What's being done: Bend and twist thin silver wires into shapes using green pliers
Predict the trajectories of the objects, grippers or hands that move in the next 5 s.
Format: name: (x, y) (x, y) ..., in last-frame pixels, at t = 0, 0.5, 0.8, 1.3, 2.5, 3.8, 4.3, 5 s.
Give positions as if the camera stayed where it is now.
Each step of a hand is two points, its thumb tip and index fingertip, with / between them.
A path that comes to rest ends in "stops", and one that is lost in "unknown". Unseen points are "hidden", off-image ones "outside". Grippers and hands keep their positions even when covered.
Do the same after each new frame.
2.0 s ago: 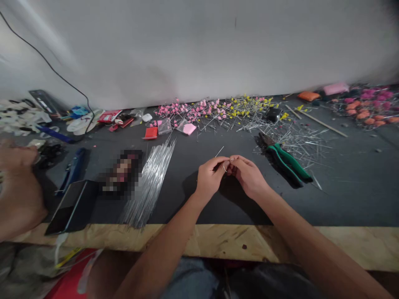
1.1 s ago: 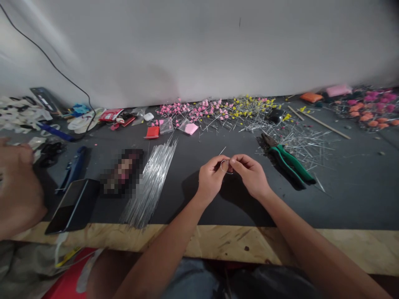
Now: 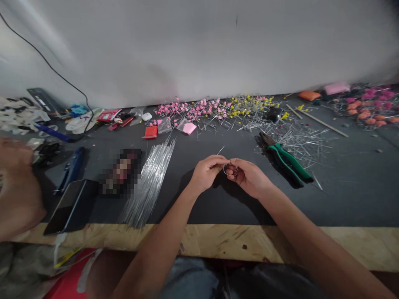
left hand: (224, 165)/(231, 164) (221, 160)/(221, 152) (223, 161)/(228, 158) (226, 165)/(228, 154) (223, 164)/(229, 163) (231, 167)/(231, 159) (229, 163)/(229, 161) (232, 168)/(229, 161)

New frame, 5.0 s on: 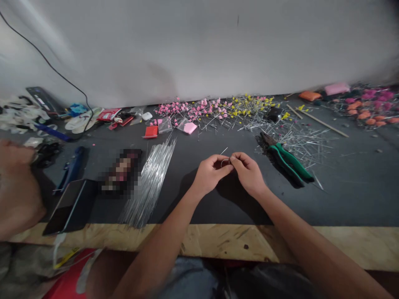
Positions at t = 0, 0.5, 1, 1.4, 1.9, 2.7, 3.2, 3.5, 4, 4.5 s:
left hand: (234, 167)/(230, 161) (230, 167)/(229, 163) (231, 166)/(229, 163) (224, 162)/(233, 157) (232, 165)/(230, 160) (225, 168)/(228, 168) (221, 156)/(226, 163) (227, 164)/(228, 169) (227, 166)/(227, 164) (226, 168)/(226, 165)
right hand: (232, 158)/(231, 162) (231, 159)/(231, 165) (231, 158)/(231, 163) (235, 156)/(233, 160) (232, 157)/(231, 161) (228, 165)/(233, 171) (231, 160)/(231, 164) (228, 162)/(229, 166) (228, 164)/(228, 168) (227, 165)/(225, 167)

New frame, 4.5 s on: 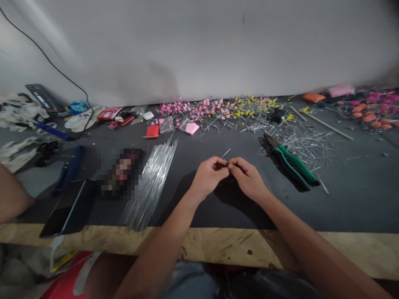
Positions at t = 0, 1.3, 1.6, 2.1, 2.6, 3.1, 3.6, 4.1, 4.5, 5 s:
left hand: (229, 170)/(230, 167) (228, 170)/(233, 168) (231, 167)/(230, 165) (230, 169)/(231, 166) (232, 165)/(233, 165) (231, 164)/(231, 168) (231, 163)/(230, 166) (230, 168)/(232, 166) (227, 169)/(231, 168) (234, 163)/(233, 166)

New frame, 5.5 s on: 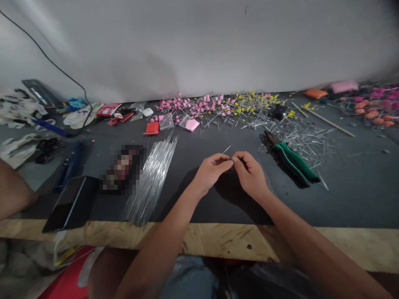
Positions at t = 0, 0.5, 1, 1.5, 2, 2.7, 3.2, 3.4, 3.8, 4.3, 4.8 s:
left hand: (233, 163)/(233, 163) (232, 165)/(233, 164) (229, 164)/(232, 165) (230, 161)/(230, 160) (228, 160)/(229, 160) (225, 160)/(227, 161) (226, 160)/(229, 160) stops

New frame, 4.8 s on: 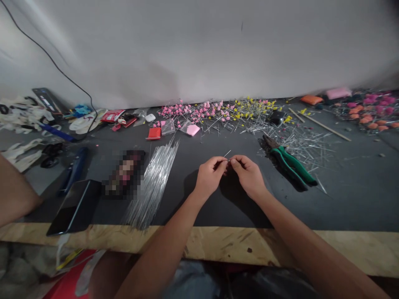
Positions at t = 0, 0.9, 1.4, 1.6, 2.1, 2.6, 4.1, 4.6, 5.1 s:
thin silver wire with a loop: (229, 161) (226, 167) (223, 168) (225, 163) (226, 163) (229, 162) (228, 164) (232, 164) (232, 166)
left hand: (227, 163)/(228, 162) (224, 163)/(224, 159) (223, 161)/(219, 157) (223, 161)/(223, 161) (226, 166)/(228, 163) (226, 167)/(228, 164) (229, 170)/(228, 168) (230, 169)/(234, 162) (230, 169)/(233, 163)
right hand: (233, 160)/(230, 162) (231, 163)/(229, 167) (227, 165)/(225, 170) (228, 163)/(227, 165) (229, 163)/(230, 168) (229, 162)/(232, 168) (231, 163)/(232, 168) (236, 158)/(237, 164) (235, 160)/(239, 168)

